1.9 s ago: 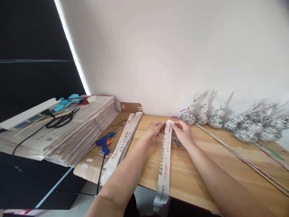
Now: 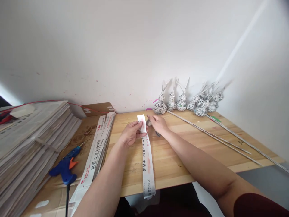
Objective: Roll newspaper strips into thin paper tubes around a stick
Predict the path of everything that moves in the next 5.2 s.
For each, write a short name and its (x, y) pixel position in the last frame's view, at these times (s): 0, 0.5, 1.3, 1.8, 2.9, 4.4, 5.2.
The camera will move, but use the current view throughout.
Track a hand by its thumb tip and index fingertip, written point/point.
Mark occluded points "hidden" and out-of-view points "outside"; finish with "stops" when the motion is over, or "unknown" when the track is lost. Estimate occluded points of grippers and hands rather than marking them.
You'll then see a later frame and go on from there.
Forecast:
grey cloth rag: (151, 124) (151, 123) (145, 118) (135, 120) (138, 115) stops
right hand: (148, 115)/(151, 124) (151, 114)/(150, 115) (149, 114)/(152, 112) (147, 117)/(145, 117) (144, 119)/(142, 122) stops

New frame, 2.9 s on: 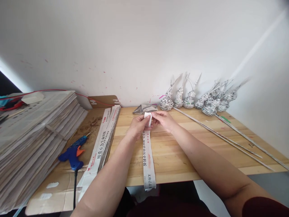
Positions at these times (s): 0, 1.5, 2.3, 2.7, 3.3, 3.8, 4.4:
left hand: (152, 116)/(153, 118) (152, 116)/(152, 119) (154, 118)/(154, 120) (151, 116)/(151, 118) (154, 117)/(156, 121) (159, 121)/(157, 123) (156, 120)/(155, 122)

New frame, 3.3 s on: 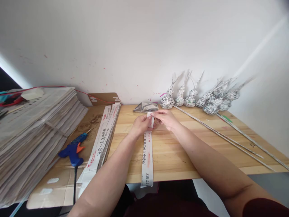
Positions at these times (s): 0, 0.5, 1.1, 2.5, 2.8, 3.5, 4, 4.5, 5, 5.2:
left hand: (154, 115)/(156, 119) (159, 119)/(158, 121) (157, 118)/(155, 121) (158, 119)/(157, 122) (158, 119)/(157, 123) (161, 121)/(159, 124) (161, 121)/(160, 125) stops

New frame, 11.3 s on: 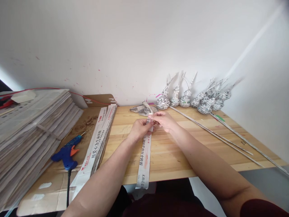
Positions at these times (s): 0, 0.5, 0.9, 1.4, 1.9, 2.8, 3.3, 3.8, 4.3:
left hand: (156, 122)/(156, 124) (157, 122)/(156, 127) (158, 123)/(157, 126) (157, 122)/(157, 127) (159, 123)/(159, 128) (160, 125)/(160, 129) (160, 126)/(161, 129) stops

